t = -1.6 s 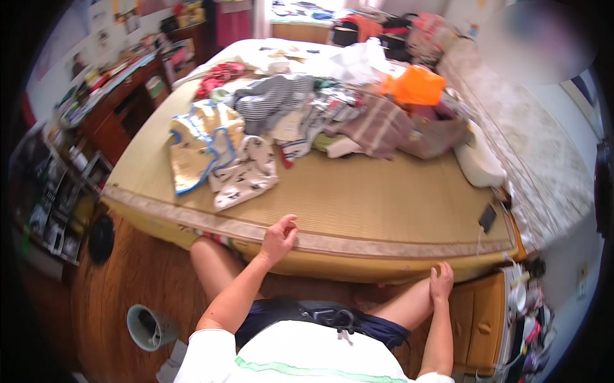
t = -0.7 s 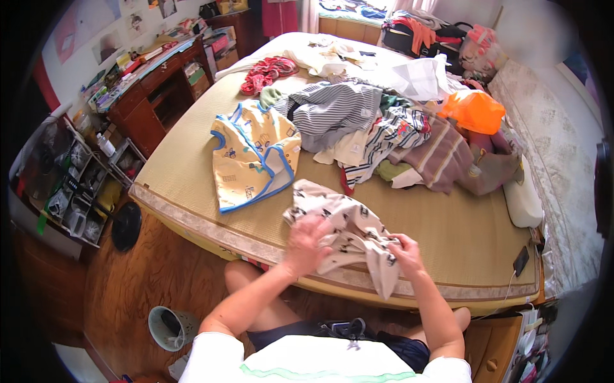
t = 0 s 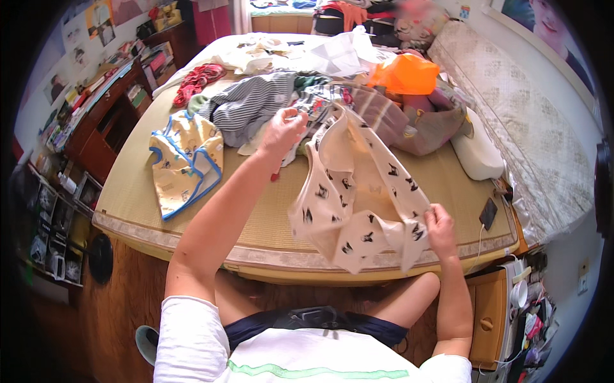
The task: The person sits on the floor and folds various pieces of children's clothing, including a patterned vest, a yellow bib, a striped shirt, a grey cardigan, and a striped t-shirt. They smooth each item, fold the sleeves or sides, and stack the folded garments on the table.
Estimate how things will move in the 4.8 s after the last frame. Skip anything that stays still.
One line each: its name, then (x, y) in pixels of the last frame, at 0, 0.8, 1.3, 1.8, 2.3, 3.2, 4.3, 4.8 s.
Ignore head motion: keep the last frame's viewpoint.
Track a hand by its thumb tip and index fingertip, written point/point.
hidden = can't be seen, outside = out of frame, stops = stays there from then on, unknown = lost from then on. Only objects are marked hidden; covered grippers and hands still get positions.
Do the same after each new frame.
beige dog-print vest: (357, 196) (325, 223) (295, 226) (315, 232) (337, 212) (362, 217) (350, 220) (348, 220)
left hand: (306, 115)/(299, 114) (250, 230)/(250, 223) (262, 228)/(254, 212) (279, 191)/(275, 178) (279, 160)/(272, 142) (322, 103)/(316, 87) (295, 249)/(288, 246) (336, 277)/(338, 266)
right hand: (423, 215)/(425, 211) (392, 269)/(390, 273) (356, 245)/(351, 241) (350, 192)/(353, 186) (399, 168)/(403, 162) (443, 134)/(445, 136) (365, 272)/(366, 267) (361, 262)/(361, 257)

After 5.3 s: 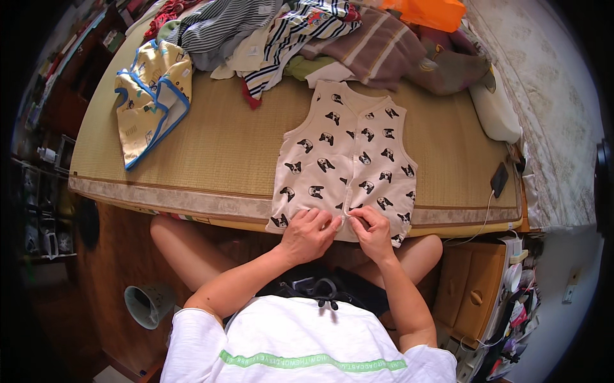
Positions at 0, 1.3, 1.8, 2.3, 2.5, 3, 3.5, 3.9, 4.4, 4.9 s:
left hand: (331, 233)/(341, 218) (333, 233)/(341, 220) (335, 208)/(335, 202) (338, 195)/(343, 186) (339, 195)/(343, 186) (341, 195)/(344, 188) (340, 193)/(343, 186) (342, 193)/(343, 187) (343, 196)/(342, 194) (338, 192)/(348, 177)
right hand: (352, 219)/(351, 214) (350, 231)/(345, 218) (352, 196)/(358, 197) (354, 196)/(356, 194) (355, 196)/(357, 192) (352, 198)/(352, 192) (355, 193)/(355, 190) (356, 190)/(354, 188) (356, 193)/(355, 190) (358, 178)/(362, 179)

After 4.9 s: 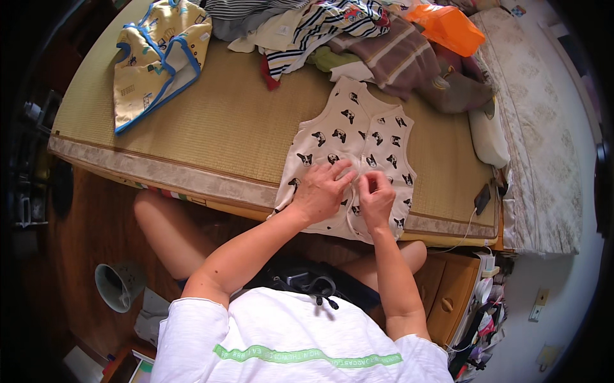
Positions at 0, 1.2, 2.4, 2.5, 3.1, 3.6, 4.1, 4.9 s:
right hand: (361, 178)/(364, 179) (361, 169)/(362, 165) (371, 146)/(370, 144) (372, 147)/(371, 143) (365, 156)/(364, 146) (364, 146)/(364, 139) (367, 146)/(369, 144) (363, 151)/(364, 146)

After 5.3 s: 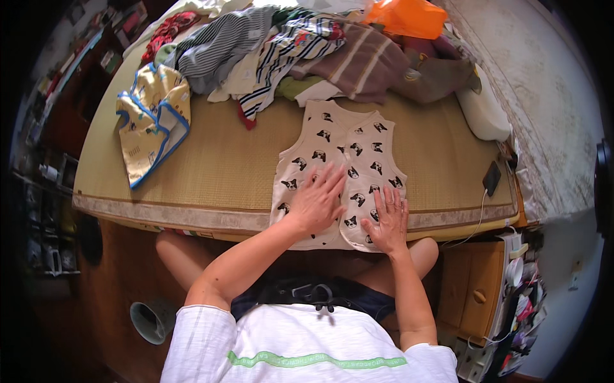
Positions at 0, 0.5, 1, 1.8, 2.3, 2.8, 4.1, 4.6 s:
beige dog-print vest: (342, 174) (347, 179) (345, 178) (349, 193) (341, 186) (337, 185) (354, 202) (342, 177)
left hand: (341, 201)/(342, 173) (348, 178)/(342, 143) (325, 141)/(318, 111) (267, 248)/(289, 233) (269, 245)/(270, 251) (282, 254)/(282, 257) (244, 184)/(252, 173) (325, 200)/(319, 163)
right hand: (362, 220)/(377, 191) (360, 224)/(375, 195) (359, 226)/(374, 197) (392, 251)/(390, 239) (300, 206)/(299, 186) (277, 212)/(279, 176) (439, 197)/(429, 187) (357, 192)/(370, 162)

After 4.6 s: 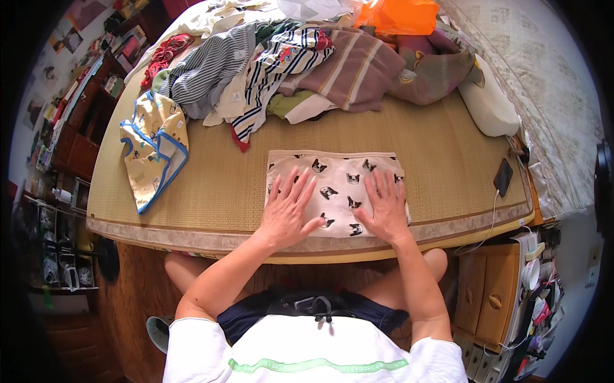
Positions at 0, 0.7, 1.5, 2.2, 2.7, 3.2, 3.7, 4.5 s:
beige dog-print vest: (336, 193) (356, 197) (429, 157) (439, 156) stops
yellow vest with blue trim: (154, 147) (154, 147) (154, 147) (192, 214) (208, 207) (280, 226) (269, 215) (309, 251)
left hand: (323, 217)/(314, 179) (286, 211)/(293, 206) (230, 171)/(218, 147) (223, 227)/(209, 215) (153, 228)/(156, 231) (222, 164)/(207, 144) (209, 163)/(207, 163) (103, 211)/(93, 172)
right hand: (357, 206)/(368, 174) (428, 220)/(428, 210) (419, 183)/(430, 164) (289, 205)/(292, 184) (261, 157)/(261, 152) (362, 260)/(367, 252) (270, 159)/(274, 145) (554, 183)/(560, 178)

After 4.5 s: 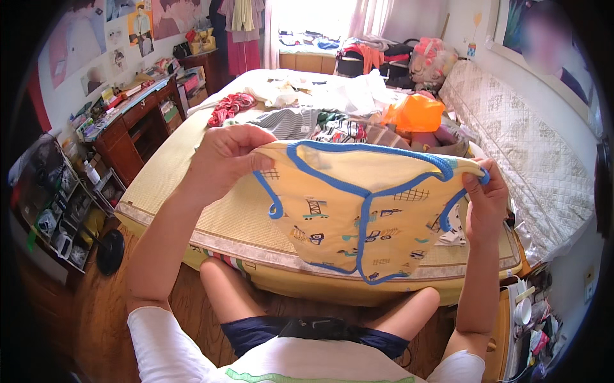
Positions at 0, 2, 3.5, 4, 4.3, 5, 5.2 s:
yellow vest with blue trim: (366, 211) (346, 223) (339, 246) (346, 203) (344, 216) (334, 255) (333, 254)
left hand: (271, 164)/(274, 145) (292, 255)/(285, 243) (312, 192)/(313, 182) (307, 187)/(309, 181) (299, 236)/(295, 218) (283, 222)/(278, 232) (282, 220)/(281, 229)

